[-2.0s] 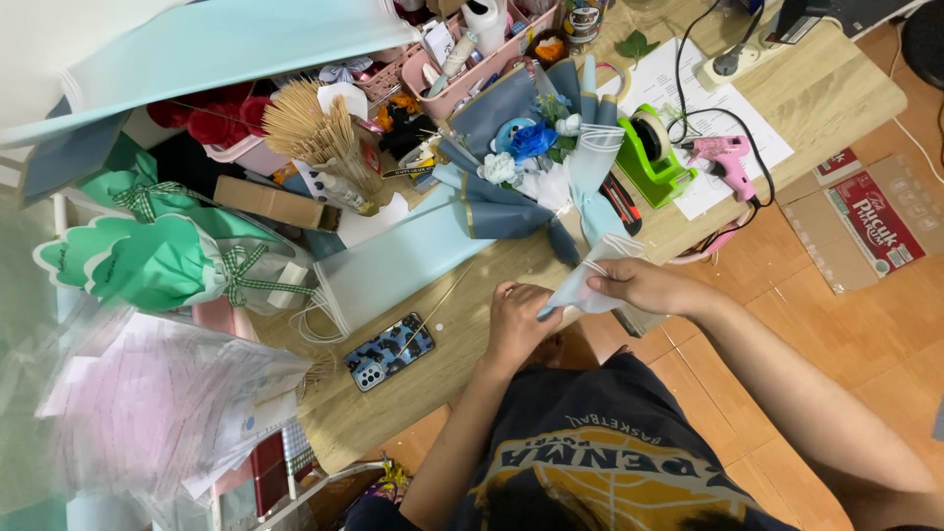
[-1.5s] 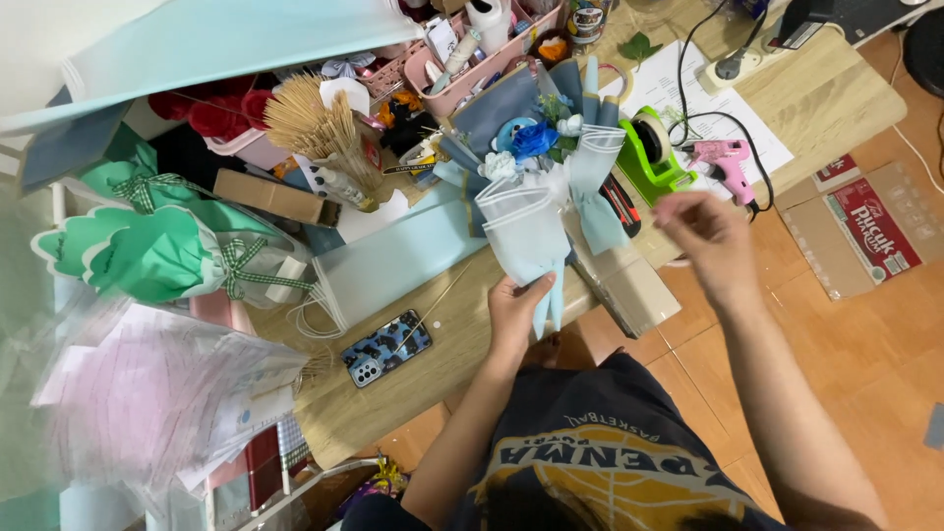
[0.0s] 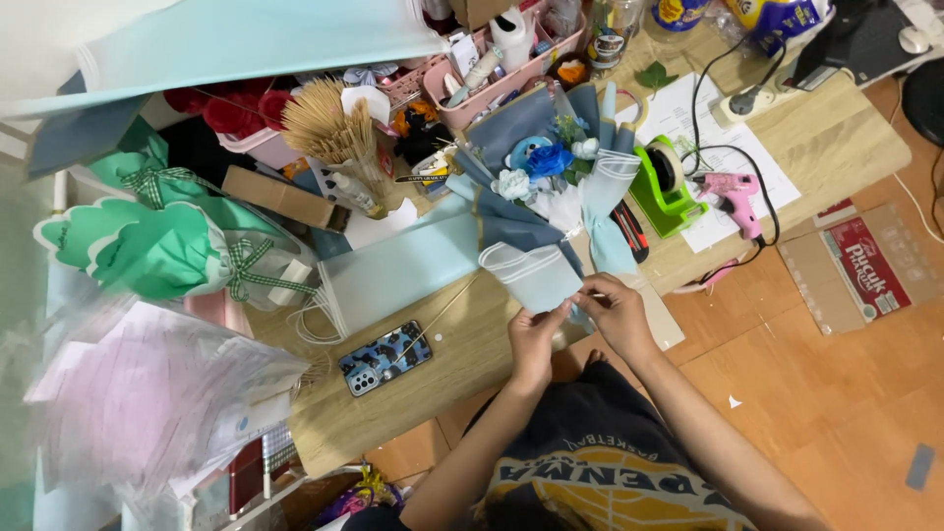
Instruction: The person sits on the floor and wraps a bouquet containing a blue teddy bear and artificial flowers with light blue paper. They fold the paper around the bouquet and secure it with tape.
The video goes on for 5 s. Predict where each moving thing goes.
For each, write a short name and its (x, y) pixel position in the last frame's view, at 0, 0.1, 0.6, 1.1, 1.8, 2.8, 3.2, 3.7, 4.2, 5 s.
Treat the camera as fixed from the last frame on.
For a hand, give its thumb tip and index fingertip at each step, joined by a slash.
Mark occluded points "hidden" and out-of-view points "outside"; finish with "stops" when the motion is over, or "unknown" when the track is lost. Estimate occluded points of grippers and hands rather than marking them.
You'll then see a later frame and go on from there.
folded light blue wrapping paper: (541, 280) (542, 274) (556, 241) (557, 218) (561, 228) (561, 228) (570, 222) (571, 224) (571, 223) (562, 220)
left hand: (573, 299)/(563, 293) (576, 288)/(568, 287) (596, 242)/(584, 247) (589, 230)/(581, 239) (593, 241)/(587, 259) (556, 233)/(522, 249) (567, 215)/(553, 218) (576, 225)/(558, 208) (573, 237)/(559, 193) (580, 254)/(532, 179)
right hand: (573, 292)/(573, 292) (577, 285)/(577, 283) (594, 254)/(588, 249) (587, 233)/(592, 230) (589, 240)/(596, 238) (592, 244)/(593, 239) (600, 233)/(605, 234) (586, 247)/(591, 241) (589, 245)/(594, 241) (577, 246)/(590, 243)

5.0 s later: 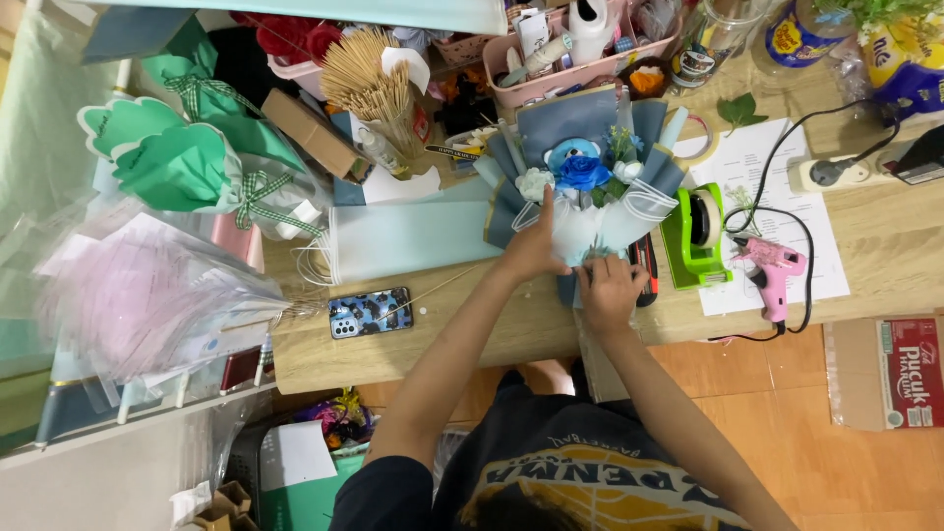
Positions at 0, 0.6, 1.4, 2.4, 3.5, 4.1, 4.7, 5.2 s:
left hand: (571, 277)/(549, 187) (548, 267)/(559, 200) (589, 256)/(592, 254) (466, 196)/(464, 174) (466, 287)/(457, 272) (472, 344)/(476, 337) (467, 353)/(474, 344) (464, 358)/(471, 348)

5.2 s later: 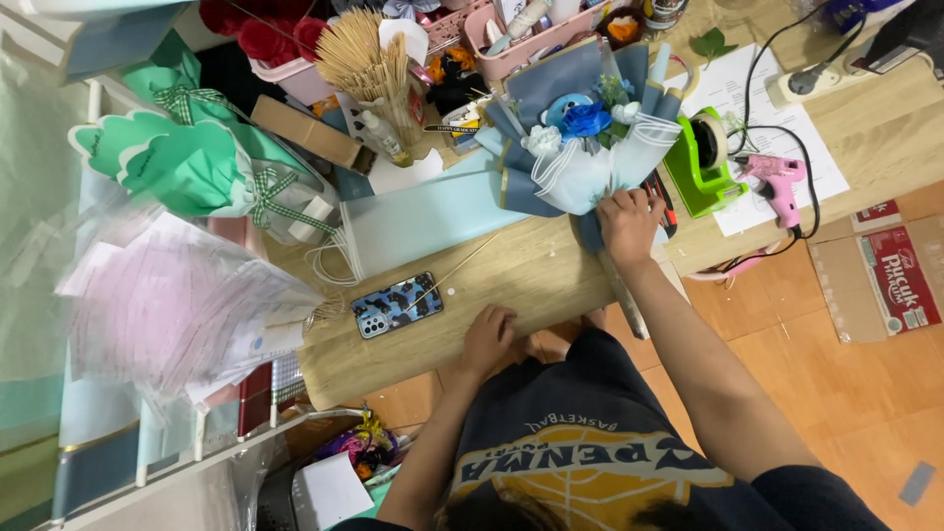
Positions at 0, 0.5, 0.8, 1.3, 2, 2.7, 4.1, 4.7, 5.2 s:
folded light blue wrapping paper: (572, 181) (573, 182) (577, 178) (582, 172) (623, 206) (640, 216) (643, 218) (643, 222) (656, 206)
blue teddy bear and flower bouquet: (587, 134) (587, 134) (587, 134) (593, 127) (644, 140) (683, 135) (677, 136) (676, 143) (691, 128)
left hand: (510, 325)/(514, 314) (531, 308)/(529, 294) (611, 214)/(582, 221) (618, 173)/(581, 203) (666, 195)/(606, 199) (674, 214)/(633, 196) (680, 216)/(634, 203) (679, 211)/(633, 200) (692, 197)/(648, 186)
right hand: (599, 204)/(605, 211) (602, 202)/(607, 210) (602, 207)/(608, 207) (632, 196)/(623, 187) (667, 213)/(671, 174) (678, 205)/(697, 185) (679, 206)/(688, 189) (684, 199)/(691, 191) (699, 188)/(708, 166)

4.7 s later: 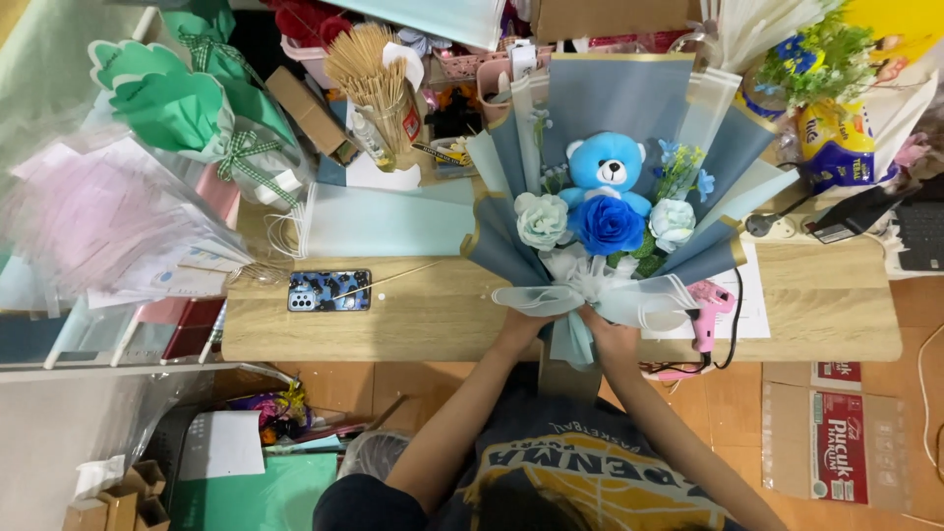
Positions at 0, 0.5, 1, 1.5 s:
folded light blue wrapping paper: (544, 299) (563, 290) (548, 281) (524, 273)
blue teddy bear and flower bouquet: (605, 240) (626, 232) (606, 222) (571, 217)
left hand: (573, 302)/(550, 277) (592, 293)/(569, 269) (571, 293)/(550, 264) (557, 285)/(529, 268)
right hand: (577, 293)/(597, 288) (599, 288)/(620, 271) (583, 292)/(606, 275) (564, 289)/(585, 266)

